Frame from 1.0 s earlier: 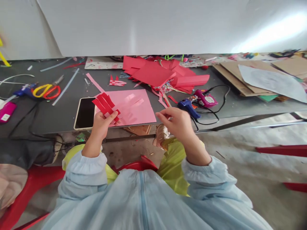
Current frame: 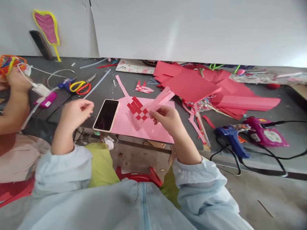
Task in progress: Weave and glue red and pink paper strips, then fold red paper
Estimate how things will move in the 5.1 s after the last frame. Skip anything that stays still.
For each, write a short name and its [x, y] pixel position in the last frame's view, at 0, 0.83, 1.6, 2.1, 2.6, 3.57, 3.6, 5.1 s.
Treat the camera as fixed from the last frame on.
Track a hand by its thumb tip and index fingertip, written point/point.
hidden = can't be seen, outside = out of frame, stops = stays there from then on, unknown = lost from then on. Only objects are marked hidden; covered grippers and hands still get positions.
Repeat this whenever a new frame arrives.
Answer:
woven red and pink paper strips: [141, 112] [136, 115] [136, 117] [153, 120] [136, 112] [146, 109] [145, 111] [143, 122]
scissors with red and yellow handles: [84, 84] [85, 83] [133, 91] [166, 106] [192, 112] [201, 145] [201, 146] [175, 162]
left hand: [93, 106]/[93, 106] [86, 89]/[77, 87] [125, 103]/[122, 100] [154, 120]/[152, 118] [138, 118]/[131, 119] [155, 118]/[145, 117] [155, 119]/[144, 118] [150, 134]/[146, 133]
right hand: [149, 111]/[151, 115] [147, 111]/[149, 120] [139, 109]/[138, 113] [156, 110]/[154, 111] [179, 122]/[179, 118] [202, 157]/[182, 148] [203, 159]/[182, 150] [181, 181]/[166, 167]

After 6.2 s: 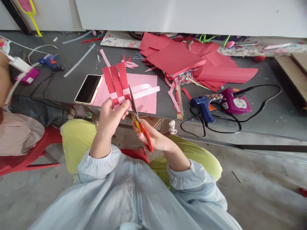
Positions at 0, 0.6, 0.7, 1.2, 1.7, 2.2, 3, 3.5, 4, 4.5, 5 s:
woven red and pink paper strips: [120, 94] [120, 95] [120, 95] [119, 95] [119, 96] [120, 96] [112, 93] [104, 93] [104, 98] [102, 97] [105, 97]
scissors with red and yellow handles: [136, 118] [136, 118] [136, 118] [137, 118] [137, 117] [137, 117] [137, 120] [137, 122] [140, 118] [135, 124] [136, 122]
left hand: [131, 101]/[127, 105] [130, 100]/[127, 105] [130, 100]/[127, 105] [131, 100]/[126, 105] [132, 100]/[126, 107] [133, 100]/[127, 106] [127, 97]/[120, 101] [106, 98]/[104, 97] [105, 102]/[102, 91] [109, 98]/[91, 90] [113, 98]/[105, 96]
right hand: [137, 136]/[133, 127] [137, 134]/[134, 129] [138, 134]/[134, 129] [138, 127]/[134, 127] [138, 126]/[137, 128] [137, 126]/[137, 128] [138, 131]/[136, 131] [141, 134]/[137, 134] [143, 128]/[137, 129] [140, 134]/[135, 136] unknown

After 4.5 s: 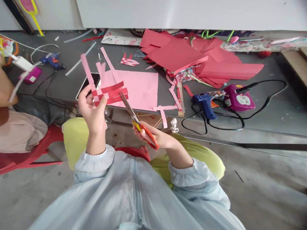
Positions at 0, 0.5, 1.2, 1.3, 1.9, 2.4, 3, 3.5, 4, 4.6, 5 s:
woven red and pink paper strips: [102, 94] [105, 94] [120, 96] [120, 95] [121, 97] [121, 97] [121, 97] [120, 98] [116, 97] [105, 96] [107, 95]
scissors with red and yellow handles: [136, 121] [137, 119] [138, 116] [138, 116] [137, 117] [138, 117] [138, 118] [138, 118] [137, 119] [138, 120] [142, 116]
left hand: [109, 95]/[91, 87] [113, 95]/[105, 93] [130, 97]/[125, 104] [131, 96]/[125, 104] [131, 98]/[127, 105] [131, 98]/[128, 104] [131, 99]/[127, 107] [131, 99]/[126, 108] [127, 96]/[122, 103] [115, 95]/[108, 100] [110, 96]/[108, 100]

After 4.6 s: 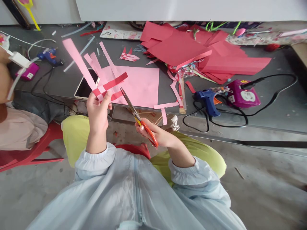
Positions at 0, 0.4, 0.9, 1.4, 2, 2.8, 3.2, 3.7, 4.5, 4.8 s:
woven red and pink paper strips: [103, 92] [105, 92] [101, 83] [105, 96] [107, 100] [104, 96] [111, 109] [112, 103] [121, 104] [130, 106]
scissors with red and yellow handles: [137, 118] [142, 113] [144, 113] [149, 108] [145, 112] [145, 112] [151, 111] [136, 120] [137, 118] [140, 115]
left hand: [114, 91]/[106, 96] [108, 92]/[107, 96] [102, 87]/[104, 91] [108, 110]/[109, 97] [111, 109]/[109, 115] [106, 104]/[104, 103] [108, 103]/[105, 104] [113, 94]/[107, 97] [122, 93]/[117, 100] [131, 102]/[126, 106]
right hand: [140, 127]/[139, 130] [144, 125]/[140, 126] [146, 124]/[141, 126] [149, 117]/[145, 122] [146, 120]/[142, 123] [145, 121]/[143, 125] [152, 120]/[145, 123] [137, 130]/[137, 132] [136, 128]/[138, 130] [140, 123]/[139, 128]

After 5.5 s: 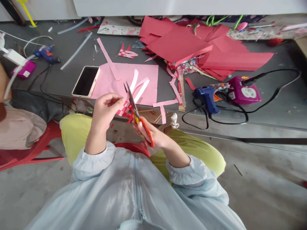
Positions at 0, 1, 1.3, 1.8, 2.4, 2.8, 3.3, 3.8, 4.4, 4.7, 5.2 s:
woven red and pink paper strips: [124, 107] [126, 110] [127, 109] [127, 110] [127, 110] [127, 111] [127, 111] [126, 111] [127, 112] [125, 109] [115, 88]
scissors with red and yellow handles: [137, 114] [135, 116] [136, 115] [136, 115] [136, 115] [136, 115] [135, 115] [135, 116] [136, 117] [144, 110] [157, 97]
left hand: [126, 100]/[123, 101] [129, 98]/[124, 107] [128, 98]/[125, 107] [128, 98]/[126, 104] [129, 98]/[126, 104] [129, 99]/[126, 104] [131, 99]/[127, 106] [131, 98]/[126, 106] [131, 100]/[127, 107] [127, 98]/[123, 103] [113, 75]/[108, 81]
right hand: [137, 123]/[139, 128] [136, 123]/[136, 129] [135, 122]/[138, 129] [136, 120]/[137, 129] [137, 121]/[137, 128] [136, 121]/[136, 128] [136, 122]/[135, 128] [136, 122]/[138, 129] [133, 122]/[139, 132] [143, 114]/[140, 122] [165, 86]/[147, 106]

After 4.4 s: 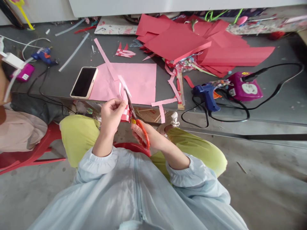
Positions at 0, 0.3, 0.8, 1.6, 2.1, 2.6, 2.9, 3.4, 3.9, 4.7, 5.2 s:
woven red and pink paper strips: [125, 112] [123, 110] [112, 89] [115, 87] [128, 89] [125, 92] [123, 94] [117, 88] [118, 87] [117, 88] [103, 76]
scissors with red and yellow handles: [134, 118] [142, 110] [155, 97] [147, 66] [159, 59] [166, 56] [168, 57] [160, 58] [152, 61] [167, 56] [132, 78]
left hand: [129, 101]/[125, 107] [124, 98]/[121, 103] [110, 76]/[106, 82] [119, 76]/[117, 80] [126, 84]/[128, 85] [129, 93]/[123, 93] [125, 96]/[120, 96] [123, 90]/[118, 91] [123, 87]/[119, 89] [121, 87]/[121, 81] [104, 69]/[104, 64]
right hand: [131, 122]/[137, 132] [140, 114]/[138, 122] [163, 85]/[146, 106] [130, 77]/[140, 80] [135, 69]/[146, 76] [140, 68]/[153, 75] [142, 69]/[156, 68] [134, 74]/[150, 71] [135, 77]/[144, 73] [146, 66]/[155, 69] [130, 84]/[131, 90]

